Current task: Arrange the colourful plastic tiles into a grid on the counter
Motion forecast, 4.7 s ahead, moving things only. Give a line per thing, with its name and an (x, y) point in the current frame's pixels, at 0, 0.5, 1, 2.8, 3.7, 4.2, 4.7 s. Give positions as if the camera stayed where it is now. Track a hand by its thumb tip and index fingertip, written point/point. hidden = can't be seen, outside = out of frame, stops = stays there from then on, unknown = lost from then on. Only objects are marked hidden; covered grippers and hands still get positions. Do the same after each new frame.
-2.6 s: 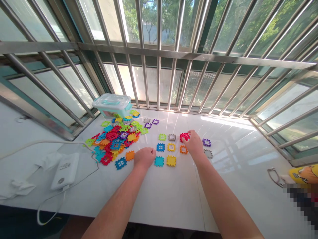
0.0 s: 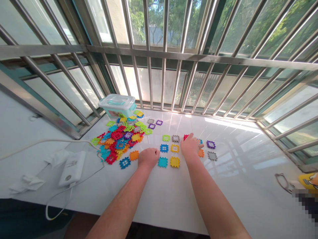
blue window-pattern tile: (125, 163) (125, 163) (125, 163) (157, 168) (192, 167) (190, 168) (193, 165)
right hand: (184, 139)/(192, 136) (194, 150)/(193, 162) (203, 167)/(200, 185) (156, 177)/(161, 164) (197, 173)/(201, 163) (195, 173)/(198, 164) (198, 170)/(201, 162)

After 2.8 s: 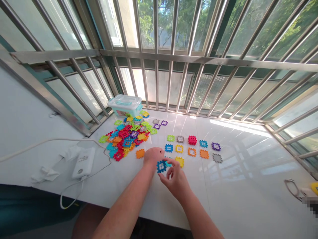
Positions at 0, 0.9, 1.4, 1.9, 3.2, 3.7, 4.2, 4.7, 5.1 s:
blue window-pattern tile: (161, 167) (196, 168) (194, 168) (197, 166) (193, 166) (194, 166) (209, 145) (203, 143) (203, 143)
right hand: (161, 175)/(166, 163) (201, 174)/(206, 164) (199, 173)/(202, 165) (202, 171)/(206, 163) (199, 171)/(202, 161) (198, 171)/(201, 162) (210, 148)/(215, 139) (207, 146)/(209, 136) (207, 146)/(208, 136)

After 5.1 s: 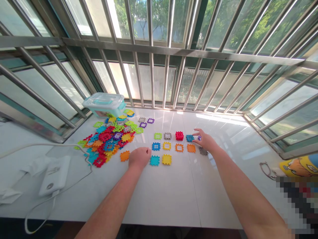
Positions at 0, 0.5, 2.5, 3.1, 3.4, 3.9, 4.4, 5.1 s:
solid orange tile: (125, 156) (125, 156) (145, 154) (195, 148) (192, 148) stops
right hand: (194, 140)/(194, 130) (193, 141)/(193, 131) (143, 162)/(147, 148) (194, 152)/(197, 142) (191, 151)/(192, 142) (191, 151)/(192, 142) (198, 147)/(199, 141) (205, 149)/(206, 144)

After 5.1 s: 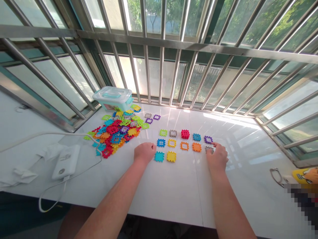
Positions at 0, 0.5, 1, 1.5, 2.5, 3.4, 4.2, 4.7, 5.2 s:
solid yellow tile: (132, 131) (132, 131) (142, 137) (152, 137) (148, 140) (155, 135) (183, 158) (177, 154) (171, 155)
left hand: (152, 145)/(151, 150) (148, 141)/(142, 133) (144, 140)/(142, 137) (149, 140)/(146, 136) (152, 140)/(147, 137) (154, 140)/(147, 134) (151, 142)/(150, 147) stops
right hand: (211, 149)/(213, 144) (208, 148)/(209, 144) (208, 147)/(209, 144) (207, 148)/(208, 145) (208, 147)/(208, 145) (159, 134)/(158, 131) (184, 157)/(185, 152) (178, 158)/(179, 149) (173, 160)/(173, 151)

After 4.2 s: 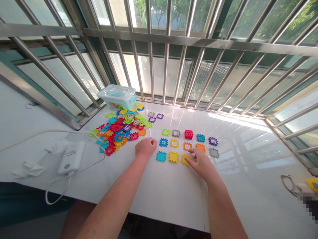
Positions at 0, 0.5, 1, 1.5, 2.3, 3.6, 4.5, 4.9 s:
solid yellow tile: (185, 159) (179, 154) (174, 156) stops
solid orange tile: (142, 132) (142, 132) (142, 132) (142, 132) (142, 132) (142, 132) (143, 132) (149, 134)
left hand: (154, 141)/(153, 146) (153, 141)/(153, 145) (153, 141)/(153, 145) (153, 141)/(153, 145) (153, 141)/(153, 144) (153, 141)/(152, 144) (151, 139)/(147, 135) (151, 139)/(149, 136)
right hand: (187, 158)/(188, 153) (181, 159)/(182, 150) (175, 161)/(175, 151) stops

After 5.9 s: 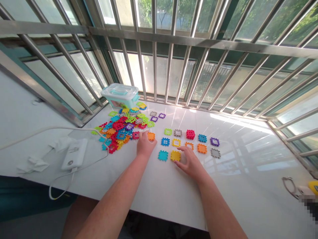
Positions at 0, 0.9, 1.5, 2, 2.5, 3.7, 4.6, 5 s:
solid orange tile: (151, 136) (154, 138) (191, 159) (191, 163) (204, 148) stops
red open-centre tile: (136, 135) (136, 135) (136, 135) (136, 135) (136, 135) (136, 135) (136, 135) (145, 127)
left hand: (154, 139)/(149, 131) (157, 139)/(154, 143) (159, 139)/(155, 145) (157, 139)/(155, 145) (157, 139)/(154, 144) (156, 139)/(154, 145) (152, 138)/(150, 133) (152, 137)/(150, 132)
right hand: (176, 161)/(177, 150) (157, 136)/(154, 133) (191, 156)/(188, 155) (192, 168)/(190, 156) (204, 152)/(207, 143) (204, 152)/(204, 143) (205, 151)/(205, 143) (205, 150)/(205, 143)

